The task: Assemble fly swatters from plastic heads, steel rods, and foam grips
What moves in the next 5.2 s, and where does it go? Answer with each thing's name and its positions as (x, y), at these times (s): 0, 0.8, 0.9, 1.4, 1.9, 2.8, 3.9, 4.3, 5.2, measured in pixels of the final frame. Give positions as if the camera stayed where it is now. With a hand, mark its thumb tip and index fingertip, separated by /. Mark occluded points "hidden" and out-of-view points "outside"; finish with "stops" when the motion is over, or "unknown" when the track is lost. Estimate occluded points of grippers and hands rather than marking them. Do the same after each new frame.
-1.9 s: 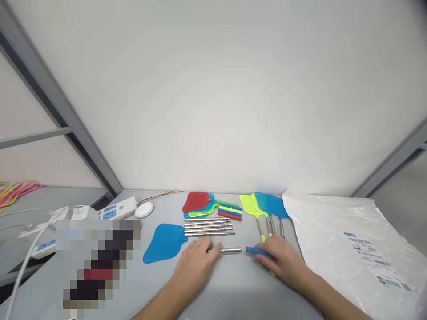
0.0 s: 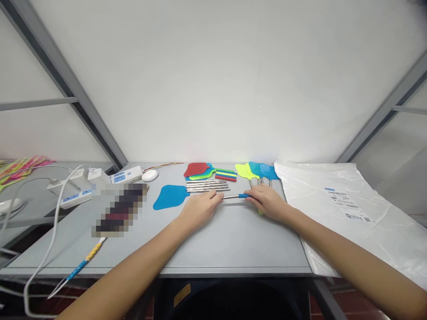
blue plastic swatter head: (170, 197) (170, 197) (170, 197) (170, 197) (170, 197) (173, 196) (192, 214) (182, 211) (182, 210)
telescopic steel rod: (222, 196) (221, 198) (221, 197) (226, 204) (228, 205) (225, 198) (223, 201) (213, 197) (213, 195)
blue foam grip: (248, 196) (245, 199) (245, 198) (246, 204) (245, 206) (247, 201) (245, 200) (235, 195) (236, 191)
left hand: (219, 201)/(221, 200) (222, 200)/(219, 198) (220, 201)/(217, 200) (225, 207)/(219, 211) (227, 208)/(221, 212) (182, 192)/(178, 179) (206, 207)/(204, 199) (197, 202)/(198, 198) (225, 245)/(229, 216)
right hand: (248, 199)/(244, 197) (245, 202)/(241, 199) (246, 202)/(242, 199) (245, 208)/(243, 207) (244, 210)/(242, 208) (246, 204)/(242, 200) (242, 202)/(240, 200) (231, 196)/(234, 198) unknown

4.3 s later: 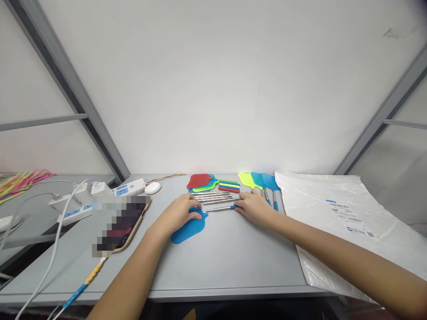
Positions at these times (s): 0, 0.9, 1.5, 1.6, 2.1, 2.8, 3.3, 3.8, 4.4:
blue plastic swatter head: (188, 225) (188, 224) (188, 224) (188, 224) (191, 221) (183, 225) (179, 228) (177, 227) (181, 228)
telescopic steel rod: (219, 210) (218, 208) (218, 208) (218, 208) (220, 212) (217, 221) stops
blue foam grip: (240, 207) (241, 203) (241, 203) (241, 203) (245, 208) (247, 217) (246, 217) (245, 217) (248, 221)
left hand: (203, 216)/(203, 211) (234, 262)/(236, 230) (218, 243)/(224, 238) (209, 235)/(214, 228) (207, 232)/(209, 220) (196, 232)/(198, 223) (198, 235)/(203, 223) (199, 232)/(204, 219) (201, 227)/(195, 214)

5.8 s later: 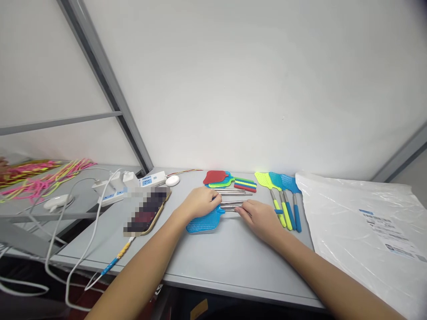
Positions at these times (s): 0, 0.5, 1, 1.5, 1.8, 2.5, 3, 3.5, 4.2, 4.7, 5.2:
blue plastic swatter head: (204, 220) (203, 220) (204, 221) (204, 222) (204, 221) (204, 220) (203, 220) (204, 221) (209, 222) (208, 213) (211, 208)
blue foam grip: (270, 212) (273, 212) (274, 213) (274, 219) (273, 220) (275, 220) (276, 213) (277, 209) (277, 214) (276, 214) (278, 220)
telescopic steel rod: (238, 204) (238, 204) (238, 204) (240, 205) (239, 200) (239, 200) (239, 200) (239, 200) (243, 208) (238, 215) (247, 204)
left hand: (220, 196)/(213, 206) (220, 197)/(213, 207) (221, 199)/(214, 209) (221, 199)/(215, 209) (221, 198)/(214, 209) (222, 199)/(214, 209) (222, 198)/(214, 209) (222, 199)/(215, 209) (227, 197)/(218, 211) (222, 186)/(218, 195) (214, 180)/(212, 187)
right hand: (237, 208)/(245, 216) (237, 209)/(245, 217) (238, 210)/(246, 218) (235, 217)/(237, 215) (235, 217)/(236, 212) (237, 216)/(241, 221) (237, 216)/(242, 218) (238, 214)/(240, 214) (238, 218)/(241, 218) (236, 212)/(240, 215) (246, 213)/(243, 211)

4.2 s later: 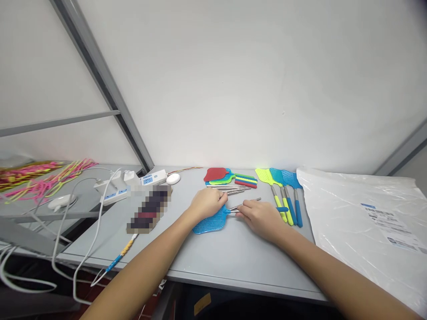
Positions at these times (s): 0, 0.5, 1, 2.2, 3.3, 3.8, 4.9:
blue plastic swatter head: (210, 219) (209, 210) (211, 205) (212, 166) (208, 170) (205, 166) (214, 171)
telescopic steel rod: (242, 212) (241, 208) (243, 208) (237, 193) (231, 193) (232, 191) (237, 194)
blue foam grip: (278, 210) (277, 209) (279, 216) (254, 209) (248, 208) (249, 206) (254, 210)
telescopic steel rod: (244, 204) (238, 211) (248, 200) (240, 192) stops
left hand: (228, 194)/(219, 208) (222, 183)/(218, 192) (214, 178)/(212, 184) (219, 173)/(222, 173) (221, 178)/(224, 180) (225, 179)/(232, 182) (237, 189)/(242, 190)
right hand: (239, 214)/(242, 215) (237, 209)/(241, 211) (247, 209)/(244, 208) (242, 201)/(243, 204) (239, 202)/(242, 210) (241, 202)/(244, 210) (244, 202)/(244, 208)

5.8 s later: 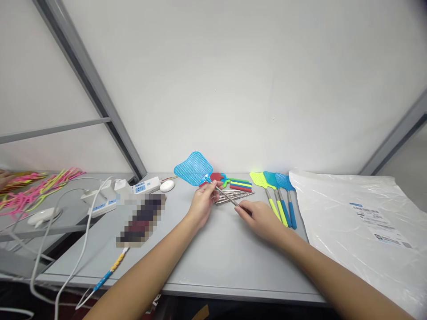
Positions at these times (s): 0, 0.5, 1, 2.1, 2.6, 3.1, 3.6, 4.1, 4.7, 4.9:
blue plastic swatter head: (194, 169) (169, 170) (166, 182) (122, 178) (143, 191) (128, 178) (101, 179) (92, 182) (73, 180) (75, 174)
telescopic steel rod: (225, 195) (219, 193) (219, 193) (204, 187) (218, 195) (210, 187) (201, 187) (196, 188) (195, 188) (193, 183)
blue foam grip: (249, 213) (254, 208) (264, 202) (275, 194) (298, 201) (299, 198) (303, 196) (302, 194) (300, 193) (310, 190)
left hand: (217, 183)/(223, 184) (201, 174)/(213, 178) (223, 186)/(235, 193) (190, 179)/(207, 181) (223, 190)/(238, 196) (202, 181)/(215, 190) (201, 182)/(204, 196) (218, 184)/(216, 202) (219, 182)/(218, 199) (209, 177)/(208, 195)
right hand: (238, 208)/(243, 218) (240, 205)/(244, 214) (246, 200)/(245, 203) (253, 194)/(255, 199) (248, 199)/(253, 203) (253, 194)/(259, 199) (256, 194)/(263, 198) (256, 194)/(265, 199) (253, 193)/(262, 198) (260, 189)/(271, 196)

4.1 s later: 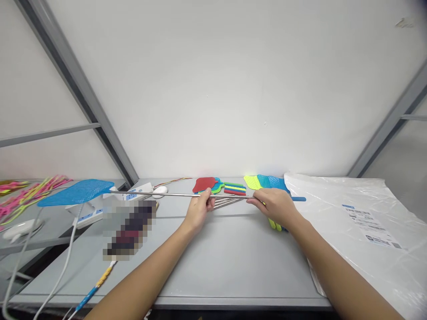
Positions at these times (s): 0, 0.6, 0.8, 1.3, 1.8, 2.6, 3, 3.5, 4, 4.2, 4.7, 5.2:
blue plastic swatter head: (77, 193) (57, 192) (59, 186) (72, 185) (58, 193) (62, 195) (65, 180) (85, 179) (91, 173) (81, 185) (13, 190) hidden
telescopic steel rod: (190, 195) (188, 195) (186, 190) (196, 194) (187, 196) (183, 192) (170, 185) (189, 190) (194, 189) (196, 191) (182, 194) (148, 192)
blue foam grip: (295, 198) (293, 197) (302, 194) (306, 200) (303, 197) (297, 188) (284, 185) (297, 196) (299, 187) (298, 183) (284, 187) (274, 191)
left hand: (212, 190)/(210, 209) (213, 188)/(213, 206) (203, 184)/(202, 202) (212, 187)/(209, 206) (220, 190)/(220, 204) (215, 186)/(214, 196) (183, 175)/(189, 183) (199, 182)/(205, 189) (202, 181)/(209, 189) (206, 181)/(214, 188) (186, 178)/(198, 187) (211, 185)/(214, 190)
right hand: (251, 200)/(259, 204) (247, 199)/(256, 203) (254, 194)/(265, 201) (245, 199)/(251, 203) (247, 199)/(253, 203) (259, 190)/(267, 195) (276, 184)/(276, 189) (255, 195)/(255, 198) (249, 197)/(239, 189) (255, 190)/(251, 189) (270, 189)/(267, 189) (260, 193)/(255, 191)

